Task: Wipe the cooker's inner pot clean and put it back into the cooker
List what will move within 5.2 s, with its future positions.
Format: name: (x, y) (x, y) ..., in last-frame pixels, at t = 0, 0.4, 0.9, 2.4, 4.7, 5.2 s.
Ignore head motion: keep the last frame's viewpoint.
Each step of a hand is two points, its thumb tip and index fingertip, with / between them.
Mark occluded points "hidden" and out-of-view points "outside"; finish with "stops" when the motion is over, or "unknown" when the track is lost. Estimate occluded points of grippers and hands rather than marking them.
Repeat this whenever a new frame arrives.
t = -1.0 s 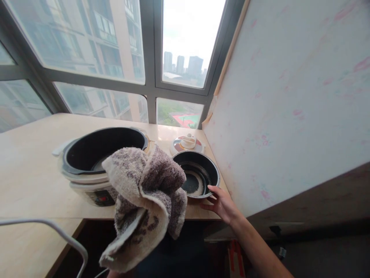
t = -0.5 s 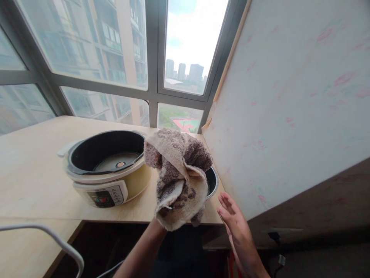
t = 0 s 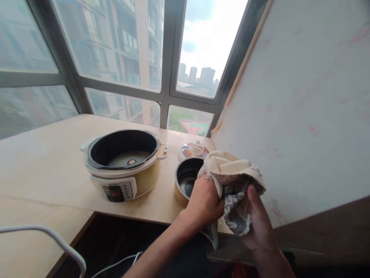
beige and brown towel: (232, 189) (233, 165) (203, 177) (201, 177) hidden hidden
black inner pot: (188, 179) (188, 179) (199, 184) (197, 178) (201, 178) (200, 178)
right hand: (246, 184)/(233, 179) (231, 160)/(231, 156) (202, 169)/(204, 159) (199, 187)/(200, 190) unknown

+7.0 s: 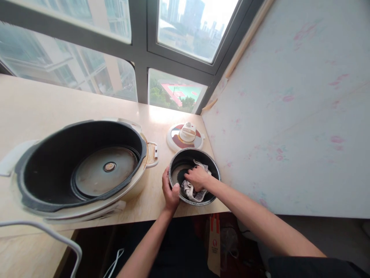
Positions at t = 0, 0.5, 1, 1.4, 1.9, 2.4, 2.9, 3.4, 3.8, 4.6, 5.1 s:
beige and brown towel: (195, 185) (195, 184) (188, 186) (187, 176) (195, 155) (223, 179) (205, 196) (178, 178) (194, 146) (242, 182) (225, 182)
black inner pot: (194, 177) (194, 177) (196, 177) (197, 177) (195, 176) (193, 176) (192, 169) (203, 174) (195, 183) (194, 176) (197, 177)
left hand: (176, 184)/(168, 169) (175, 184)/(168, 168) (175, 183)/(168, 168) (175, 183)/(168, 169) (177, 183)/(168, 168) (177, 184)/(168, 169) (175, 183)/(168, 169) (158, 184)/(165, 173) (178, 207)/(175, 192) (185, 189)/(162, 181) (187, 194)/(179, 182)
right hand: (194, 187)/(188, 179) (195, 188)/(188, 177) (182, 188)/(181, 184) (178, 166)/(176, 162) (195, 148)/(197, 141) (223, 169)/(221, 163) (208, 187)/(208, 175) (181, 170)/(183, 159) (201, 144)/(205, 135) (241, 180)/(247, 172) (223, 180)/(220, 175)

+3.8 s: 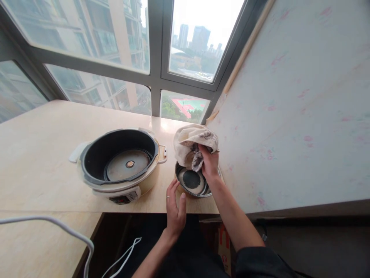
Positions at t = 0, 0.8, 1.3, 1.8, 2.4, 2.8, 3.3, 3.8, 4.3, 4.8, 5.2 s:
beige and brown towel: (194, 145) (237, 178) (226, 183) (217, 186) stops
black inner pot: (195, 177) (197, 174) (199, 175) (197, 179) (221, 179) (228, 159) (120, 137) (107, 147) (110, 150) (117, 153) (117, 155)
left hand: (181, 195)/(179, 183) (189, 184)/(170, 178) (190, 188)/(184, 179) (188, 194)/(182, 188) (193, 203)/(193, 182) (180, 180)/(175, 151) (63, 164)/(73, 145) (62, 167)/(70, 152) (78, 170)/(80, 160) (91, 167)/(82, 151) (93, 168)/(75, 158)
right hand: (199, 144)/(203, 138) (238, 178)/(245, 172) (224, 181)/(223, 177) (232, 198)/(236, 188) unknown

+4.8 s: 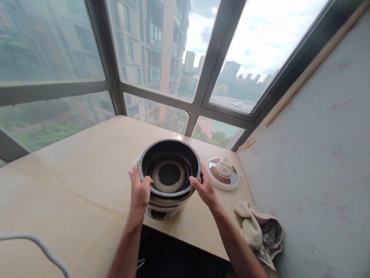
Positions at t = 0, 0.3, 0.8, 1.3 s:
left hand: (149, 177)/(144, 162) (149, 177)/(136, 165) stops

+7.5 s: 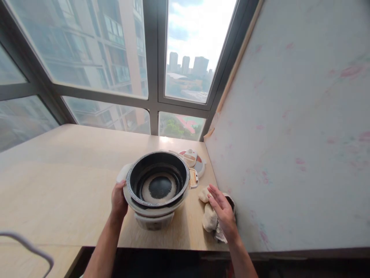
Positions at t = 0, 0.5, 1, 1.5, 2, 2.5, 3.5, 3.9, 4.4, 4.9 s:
white and maroon cooker lid: (193, 162) (193, 162) (193, 162) (186, 156) (185, 156) (192, 143) (176, 149) (164, 167) (153, 177) (156, 176)
cream electric cooker body: (157, 199) (157, 199) (157, 199) (157, 196) (158, 196) (159, 195) (155, 198) (151, 205) (147, 212) (148, 211)
right hand: (211, 197)/(211, 186) (207, 201)/(208, 192) (206, 186)/(205, 181) (186, 157)/(189, 153) (184, 158)/(187, 155) (192, 136)/(195, 133) (172, 126)/(180, 127) (162, 146)/(169, 145) (149, 159)/(160, 160) (152, 157)/(163, 157)

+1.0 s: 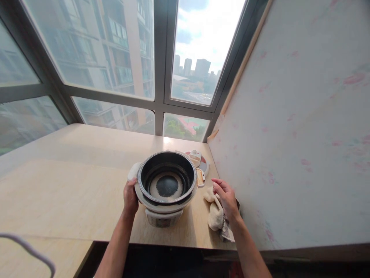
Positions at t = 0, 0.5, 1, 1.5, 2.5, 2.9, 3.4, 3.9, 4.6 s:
white and maroon cooker lid: (197, 161) (191, 156) (190, 156) (198, 144) (186, 148) (176, 166) (164, 174) (166, 174) (168, 175)
cream electric cooker body: (165, 197) (166, 194) (167, 194) (168, 193) (164, 196) (160, 202) (157, 208) stops
right hand: (213, 185)/(211, 181) (191, 157)/(194, 154) (189, 158)/(192, 156) (197, 137)/(201, 134) (183, 126)/(190, 128) (174, 145)/(181, 145) (161, 157)/(170, 158) (163, 156)/(172, 156) (162, 158)/(172, 154)

